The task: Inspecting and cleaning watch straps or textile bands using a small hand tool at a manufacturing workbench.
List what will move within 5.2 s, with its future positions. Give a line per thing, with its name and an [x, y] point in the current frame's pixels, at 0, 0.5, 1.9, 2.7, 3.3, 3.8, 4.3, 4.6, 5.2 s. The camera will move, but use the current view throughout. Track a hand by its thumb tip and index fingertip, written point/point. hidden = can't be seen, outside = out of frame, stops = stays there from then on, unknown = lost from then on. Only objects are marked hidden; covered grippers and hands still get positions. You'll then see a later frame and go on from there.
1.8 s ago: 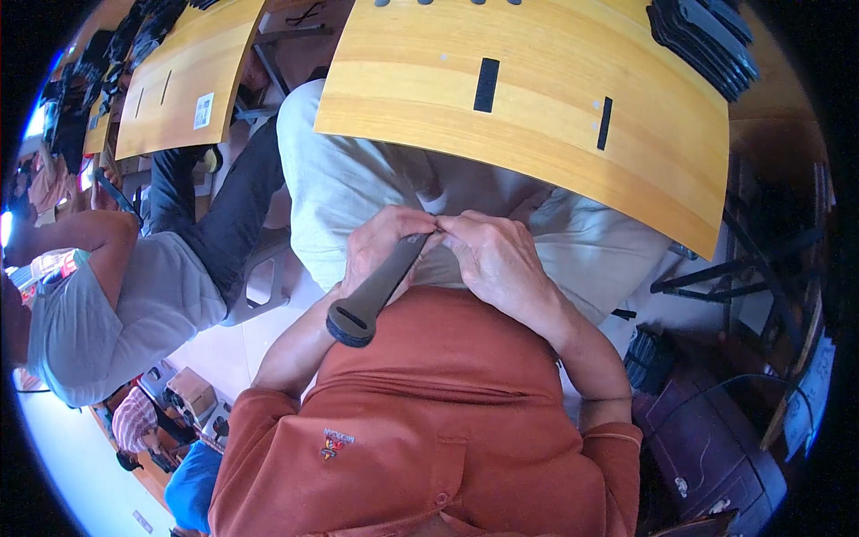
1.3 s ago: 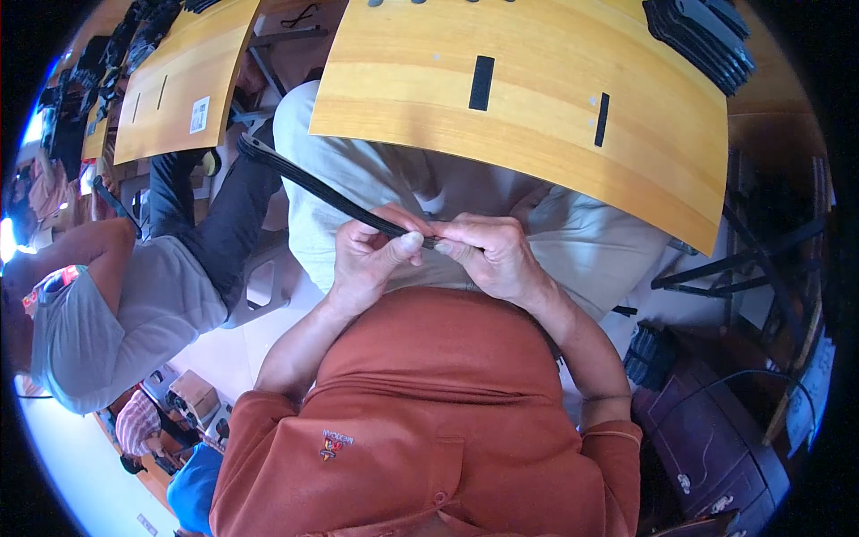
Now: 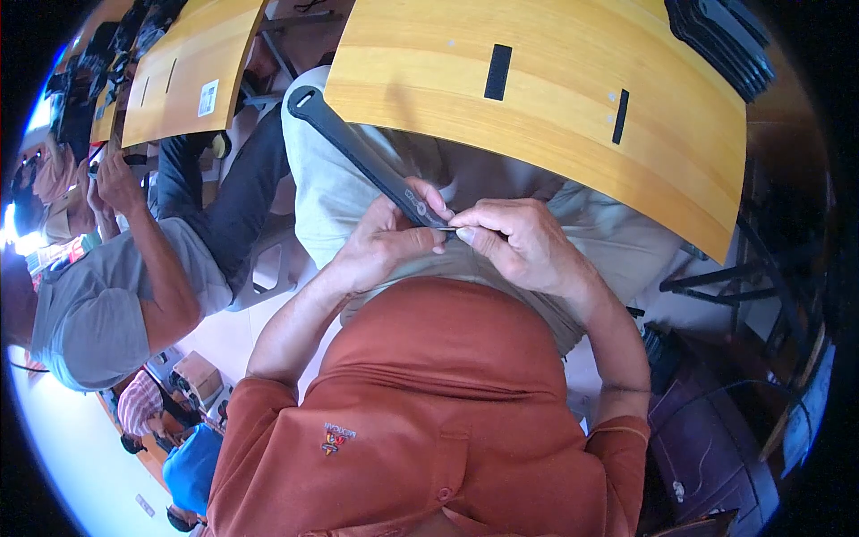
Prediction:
stack of dark gray hook-and-loop straps: [366, 161] [366, 165] [410, 204] [433, 218] [372, 170] [378, 174] [374, 172] [377, 171] [347, 151]
small metal pick tool: [450, 230] [453, 232] [457, 257] hidden hidden hidden hidden hidden [556, 137]
dark gray strap with logo: hidden hidden hidden [713, 111] outside outside outside outside outside
left hand: [440, 239]/[440, 207] [445, 238]/[445, 207] [447, 290]/[450, 273] [383, 284]/[392, 280] [360, 237]/[383, 247] [369, 227]/[404, 229] [394, 228]/[420, 217] [401, 230]/[426, 217] [397, 189]/[415, 167]
right hand: [465, 237]/[454, 228] [462, 232]/[458, 221] [471, 240]/[478, 234] [771, 115]/[758, 107] unknown

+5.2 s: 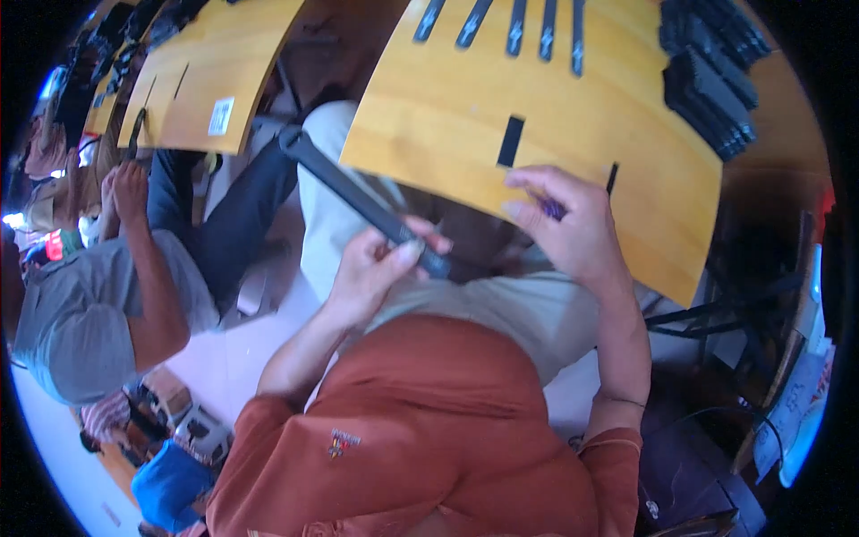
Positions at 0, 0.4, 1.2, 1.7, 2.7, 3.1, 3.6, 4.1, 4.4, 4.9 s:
stack of dark gray hook-and-loop straps: [365, 204] [373, 207] [357, 214] [350, 221] [350, 222] [349, 217] [348, 218] [344, 234] [342, 252] [355, 271]
small metal pick tool: [552, 209] [495, 273] [449, 274] [446, 276] [444, 273] [445, 272] [444, 271] [444, 263] stops
left hand: [411, 246]/[425, 225] [414, 248]/[430, 224] [416, 256]/[419, 221] [414, 260]/[415, 225] [419, 263]/[417, 230] [418, 260]/[416, 227] [418, 258]/[415, 226] [423, 256]/[416, 230] [424, 259]/[414, 244] [424, 267]/[415, 257]
right hand: [507, 213]/[511, 179] [447, 286]/[452, 259] [459, 285]/[454, 267] [457, 288]/[452, 269] [458, 289]/[457, 274] [460, 285]/[459, 270] [458, 285]/[459, 271] [464, 284]/[458, 263] [460, 279]/[459, 265] [465, 290]/[462, 270]

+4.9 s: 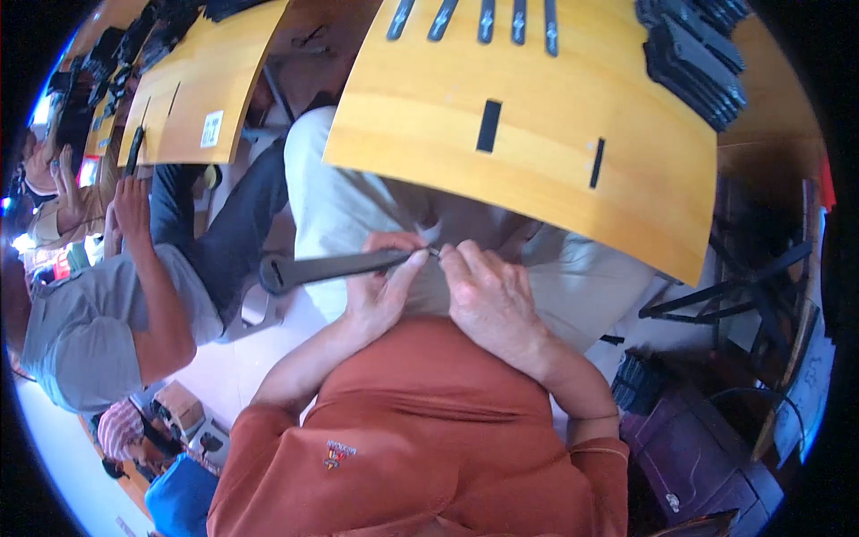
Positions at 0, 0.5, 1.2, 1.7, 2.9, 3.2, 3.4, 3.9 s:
stack of dark gray hook-and-loop straps: [346, 264] [346, 231] [359, 229] [388, 256] [411, 238] [413, 253] [391, 250] [375, 221]
dark gray strap with logo: hidden hidden hidden hidden hidden [614, 134] [694, 5] [596, 16]
left hand: [416, 257]/[406, 247] [406, 250]/[408, 247] [432, 265]/[424, 244] [419, 307]/[433, 285] [409, 302]/[418, 313] [365, 288]/[368, 302] [359, 285]/[363, 295] [367, 284]/[390, 278]
right hand: [458, 278]/[454, 258] [448, 269]/[440, 254] [456, 274]/[440, 257] [462, 301]/[440, 299] [422, 313]/[419, 304] [707, 90]/[698, 81] unknown

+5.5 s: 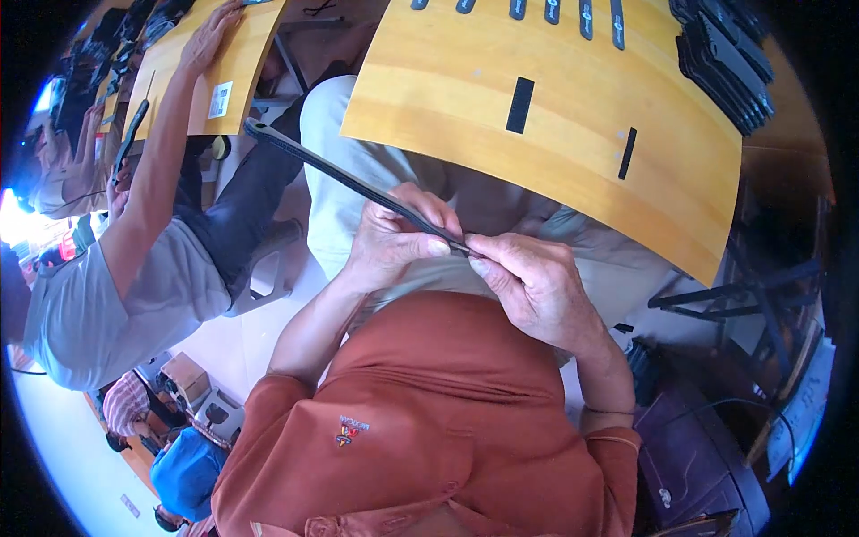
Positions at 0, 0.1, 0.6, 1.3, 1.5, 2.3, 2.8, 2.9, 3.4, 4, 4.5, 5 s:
stack of dark gray hook-and-loop straps: [358, 187] [359, 182] [354, 187] [345, 217] [351, 239] [357, 206] [379, 177] [379, 178] [405, 241] [393, 192] [482, 218] [391, 200]
small metal pick tool: [466, 250] [464, 251] [465, 250] [462, 244] [463, 243] [473, 228] [474, 234] hidden hidden hidden hidden hidden
left hand: [445, 253]/[434, 222] [440, 255]/[430, 223] [445, 255]/[433, 222] [450, 253]/[440, 229] [458, 248]/[445, 228] [449, 224]/[450, 189] [456, 230]/[460, 195] [457, 234]/[459, 198] [438, 265]/[460, 245] [434, 272]/[453, 255] [424, 271]/[439, 274] [367, 260]/[375, 267]
right hand: [478, 267]/[475, 245] [478, 265]/[474, 245] [477, 266]/[471, 248] [482, 264]/[474, 236] [481, 260]/[471, 234] [481, 239]/[480, 212] [486, 241]/[475, 217] [486, 244]/[472, 220] [486, 274]/[469, 264] [464, 264]/[462, 257] [465, 283]/[464, 280] unknown

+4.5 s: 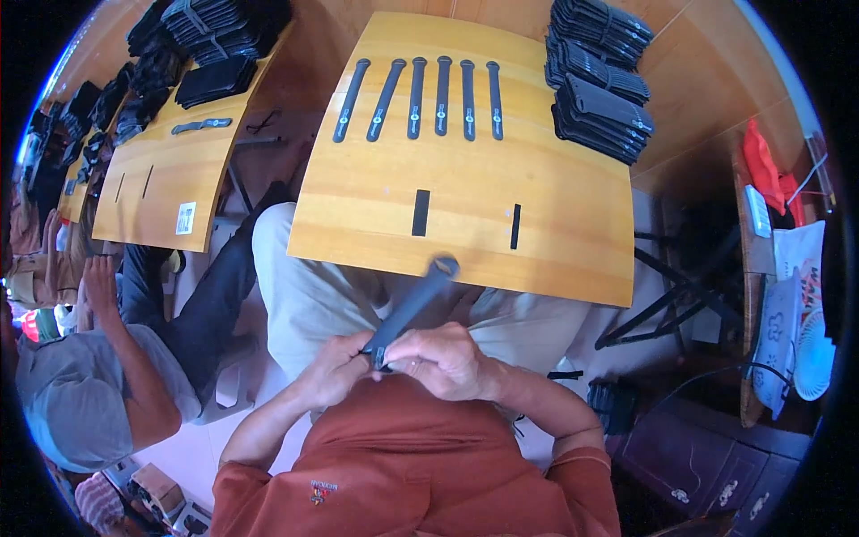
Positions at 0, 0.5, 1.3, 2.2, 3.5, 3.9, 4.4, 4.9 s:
stack of dark gray hook-and-loop straps: [408, 310] [333, 307] [328, 295] [323, 297] [307, 308] [328, 376] [303, 328] [329, 274]
dark gray strap with logo: hidden [630, 102] [535, 120] [528, 111] stops
left hand: [368, 361]/[381, 362] [321, 359]/[328, 365] [318, 340]/[347, 349] [366, 346]/[377, 330] [383, 331]/[380, 322] [393, 337]/[384, 331] [391, 337]/[384, 333] [399, 320]/[392, 298]
right hand: [397, 358]/[395, 356] [713, 101]/[714, 96] [572, 134]/[568, 129] [528, 169]/[529, 155] [417, 340]/[409, 323] [422, 340]/[421, 337] [404, 350]/[407, 346] [412, 329]/[406, 309]

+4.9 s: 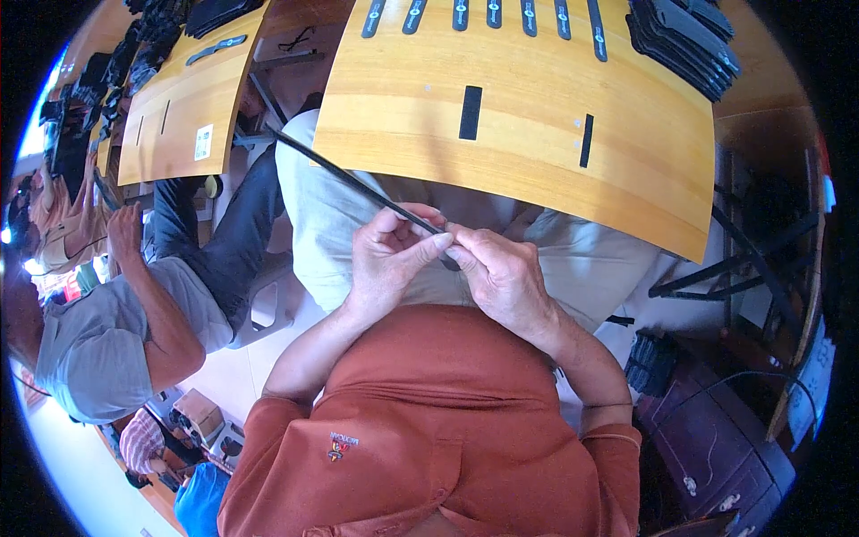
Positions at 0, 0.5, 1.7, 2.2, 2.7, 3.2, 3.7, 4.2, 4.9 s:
stack of dark gray hook-and-loop straps: [357, 184] [381, 210] [368, 214] [373, 210] [368, 220] [389, 186] [389, 256] [364, 216] [342, 235]
dark gray strap with logo: hidden hidden hidden hidden hidden hidden [797, 195] [675, 124] [643, 131]
left hand: [441, 240]/[434, 213] [436, 272]/[449, 243] [434, 275]/[443, 246] [424, 286]/[434, 265] [422, 290]/[432, 270] [417, 281]/[428, 277] [361, 323]/[362, 321] [382, 308]/[375, 307] [417, 323]/[403, 281]
right hand: [455, 251]/[450, 227] [465, 270]/[451, 255] [455, 279]/[451, 261] [450, 284]/[452, 275] [438, 286]/[438, 280] [434, 282]/[432, 276] unknown

